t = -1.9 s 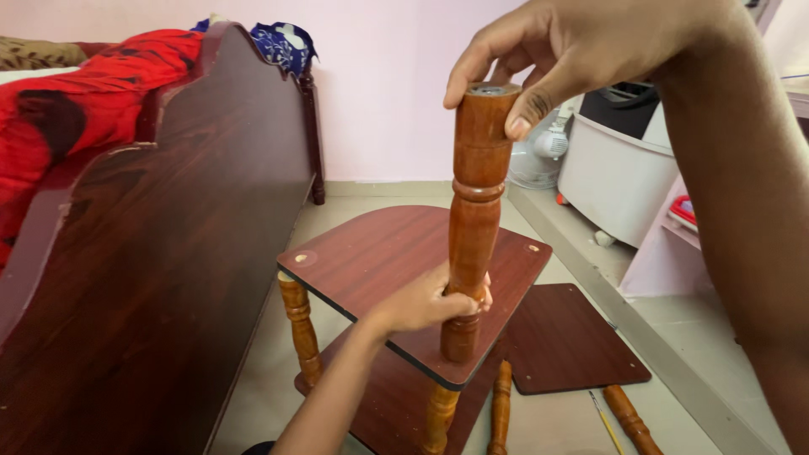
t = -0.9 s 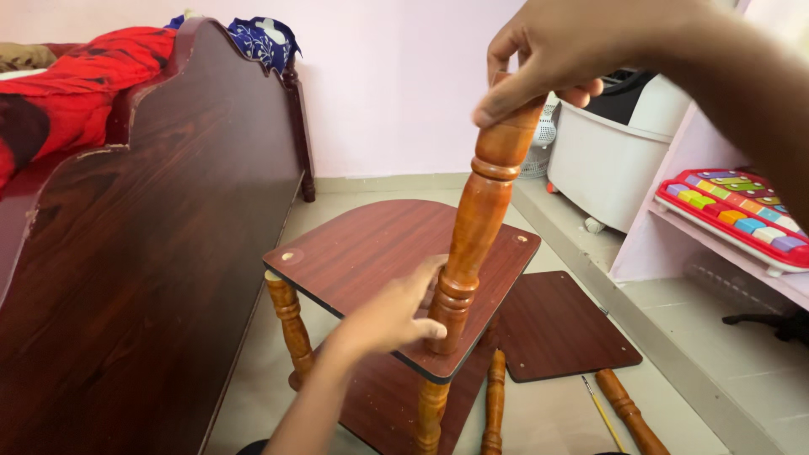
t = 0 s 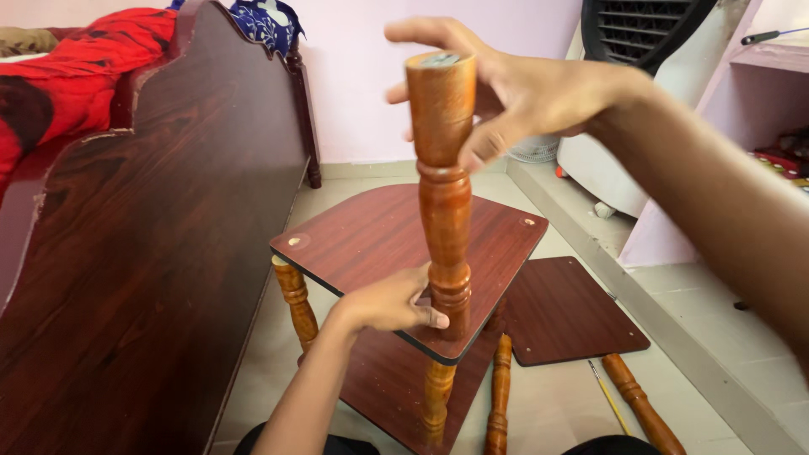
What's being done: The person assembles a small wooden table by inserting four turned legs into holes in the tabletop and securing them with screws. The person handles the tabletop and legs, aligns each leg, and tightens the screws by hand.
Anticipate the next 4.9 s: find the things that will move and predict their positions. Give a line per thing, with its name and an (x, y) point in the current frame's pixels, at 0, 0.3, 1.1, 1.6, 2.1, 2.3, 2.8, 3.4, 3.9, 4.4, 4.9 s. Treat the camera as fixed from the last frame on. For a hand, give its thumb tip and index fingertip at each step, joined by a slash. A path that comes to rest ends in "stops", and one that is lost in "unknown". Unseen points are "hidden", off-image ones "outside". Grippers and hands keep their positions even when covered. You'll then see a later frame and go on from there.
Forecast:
turned wooden leg: (446, 209) (459, 206) (480, 200) (450, 202) (429, 200) (422, 200) (457, 190) (489, 208) (446, 198) (476, 203) (461, 208)
left hand: (445, 325)/(461, 272) (475, 323)/(454, 245) (460, 318)/(413, 246) (466, 353)/(417, 320) (466, 359)/(412, 325) (419, 302)/(372, 266) (493, 188)/(477, 176) (517, 243)/(496, 221) (482, 228)/(454, 214) (516, 233)/(460, 200) (492, 243)/(450, 208)
right hand: (476, 174)/(409, 76) (446, 163)/(444, 77) (449, 259)/(443, 243) (411, 256)/(429, 245) (412, 279)/(419, 264) (400, 263)/(421, 252) (443, 292)/(443, 235) (434, 317)/(443, 264) (422, 307)/(444, 249) (436, 302)/(442, 272) (428, 307)/(432, 273)

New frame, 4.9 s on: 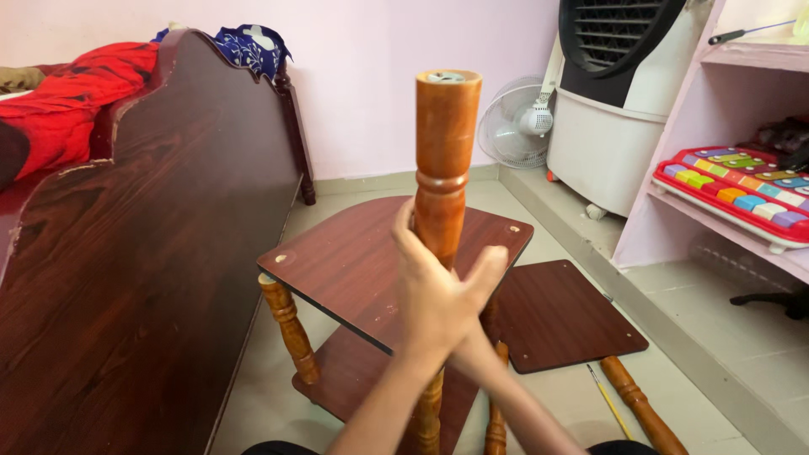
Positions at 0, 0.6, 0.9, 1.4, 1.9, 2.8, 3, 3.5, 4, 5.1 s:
turned wooden leg: (440, 217) (451, 212) (429, 213) (412, 217) (428, 217) (430, 214) (432, 213) (431, 216) stops
left hand: (468, 249)/(425, 218) (481, 245)/(465, 239) (465, 248)/(454, 229) (448, 252)/(455, 239) (449, 269)/(452, 257) (453, 230)/(462, 198) (421, 229)/(449, 221) (440, 389)/(374, 347) (455, 362)/(435, 339) (460, 366)/(450, 340)
right hand: (415, 317)/(418, 283) (421, 324)/(443, 274) (420, 321)/(410, 284) (415, 322)/(401, 297) (432, 324)/(411, 289) (400, 309)/(426, 271) (427, 309)/(409, 273) (403, 305)/(411, 240) (403, 258)/(417, 246) (388, 253)/(416, 227)

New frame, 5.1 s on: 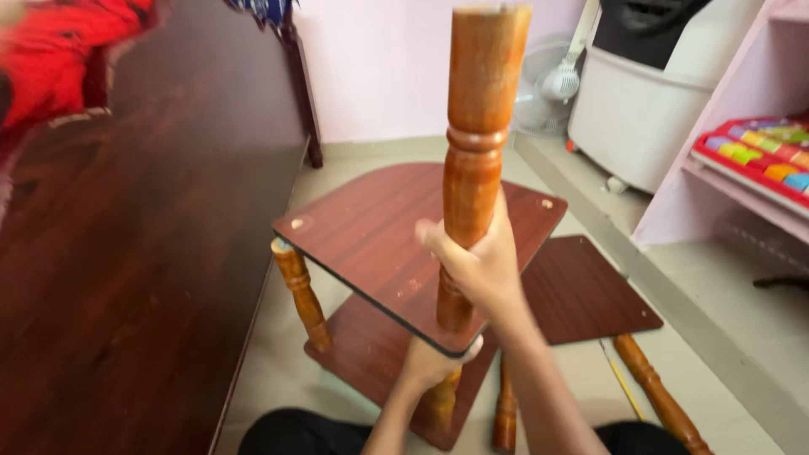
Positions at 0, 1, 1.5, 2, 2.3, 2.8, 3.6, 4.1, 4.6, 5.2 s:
turned wooden leg: (471, 185) (472, 185) (464, 183) (452, 180) (450, 189) (449, 187) (495, 180) (568, 154) stops
partly assembled wooden table: (411, 238) (411, 238) (413, 236) (412, 237) (417, 239) (413, 239) (410, 235) (426, 225) (435, 229) (416, 229)
left hand: (482, 340)/(471, 314) (474, 352)/(469, 332) (460, 355)/(427, 311) (461, 343)/(449, 329) (391, 340)/(332, 309) (482, 268)/(469, 262) (241, 227)/(301, 240) (316, 295)/(332, 279) (367, 295)/(349, 267) (321, 310)/(310, 243)
right hand: (420, 223)/(450, 196) (446, 275)/(433, 243) (470, 258)/(480, 222) (501, 249)/(495, 241) (502, 297)/(492, 274) (410, 358)/(417, 336) (433, 342)/(452, 326) (523, 298)/(574, 305) (387, 270)/(359, 236) (381, 289)/(355, 255)

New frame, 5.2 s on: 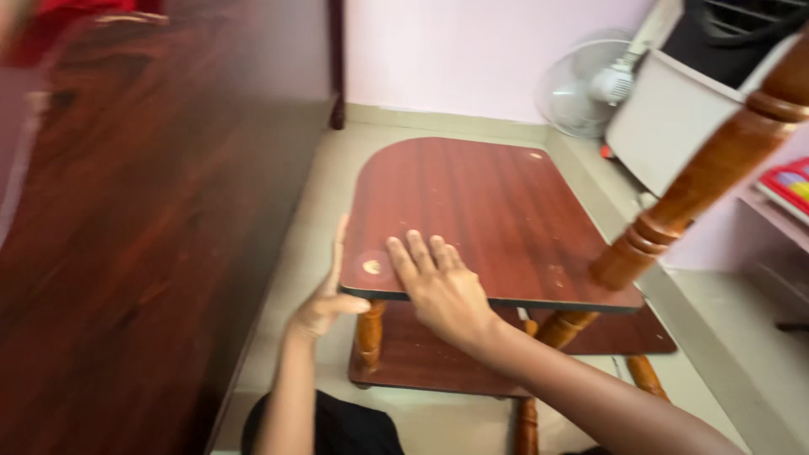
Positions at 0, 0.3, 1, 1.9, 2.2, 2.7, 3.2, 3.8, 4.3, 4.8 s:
turned wooden leg: (526, 423) (526, 423) (521, 409) (585, 336) (486, 218) outside (431, 96) (420, 147) (443, 185) (444, 189)
partly assembled wooden table: (474, 221) (482, 221) (478, 224) (469, 234) (469, 234) (469, 234) (474, 235) (450, 234) (425, 218) (428, 225)
metal screw: hidden hidden hidden hidden hidden hidden (380, 233) (385, 240) (393, 255) (393, 253)
left hand: (355, 292)/(347, 216) (358, 213)/(358, 196) (347, 255)/(346, 215) (370, 245)/(324, 196) (431, 101)/(443, 71) (441, 108)/(397, 39) (414, 301)/(351, 232) (390, 297)/(371, 261) (389, 277)/(378, 279) (392, 292)/(379, 287)
right hand: (420, 278)/(398, 237) (421, 272)/(403, 229) (505, 412)/(538, 389) (558, 393)/(547, 374) (515, 160)/(450, 216) (433, 19)/outside (416, 99)/(409, 103) (425, 134)/(412, 153) (448, 158)/(419, 149) (450, 160)/(421, 147)

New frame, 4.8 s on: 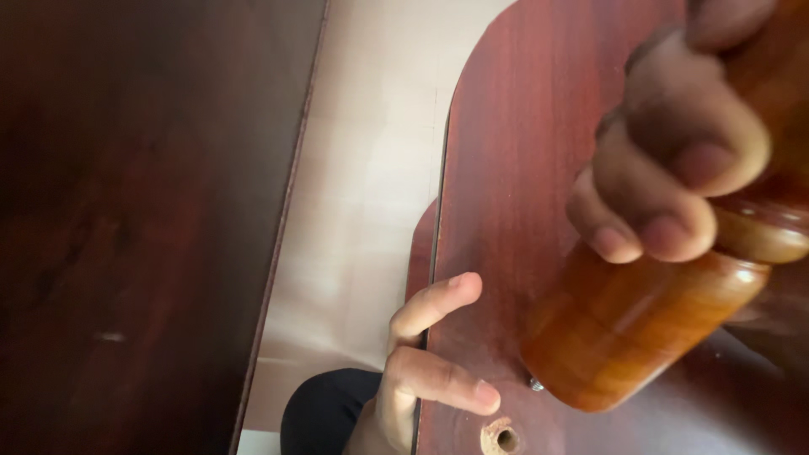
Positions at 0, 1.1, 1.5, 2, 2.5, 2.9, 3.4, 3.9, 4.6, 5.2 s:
partly assembled wooden table: (582, 215) outside stops
metal screw: (536, 384) outside hidden hidden (609, 369) (616, 272) (710, 153) (711, 173) (698, 226) (672, 254)

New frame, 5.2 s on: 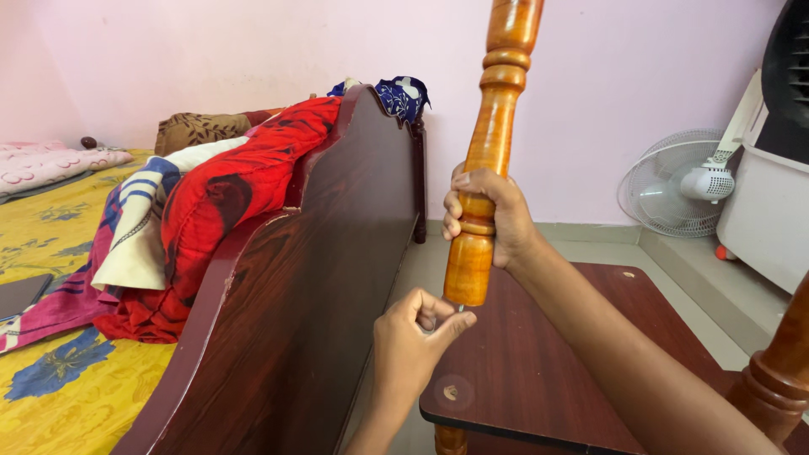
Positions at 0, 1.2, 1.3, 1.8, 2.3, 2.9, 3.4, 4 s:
turned wooden leg: (490, 144) (529, 122) (532, 117) (538, 116) (534, 123) (530, 132) (525, 143) (492, 226)
metal screw: (460, 308) (465, 279) (465, 278) (470, 272) (471, 277) (467, 285) (465, 293) (454, 385)
left hand: (473, 320)/(447, 315) (474, 285)/(458, 296) (469, 276)/(465, 286) (472, 272)/(481, 287) (464, 270)/(484, 287) (474, 286)/(461, 291) (476, 292)/(463, 299) (425, 362)/(436, 356)
right hand: (464, 180)/(462, 183) (496, 148)/(493, 159) (499, 145)/(495, 154) (503, 138)/(500, 149) (502, 138)/(498, 150) (494, 152)/(493, 160) (490, 163)/(490, 168) (462, 264)/(460, 263)

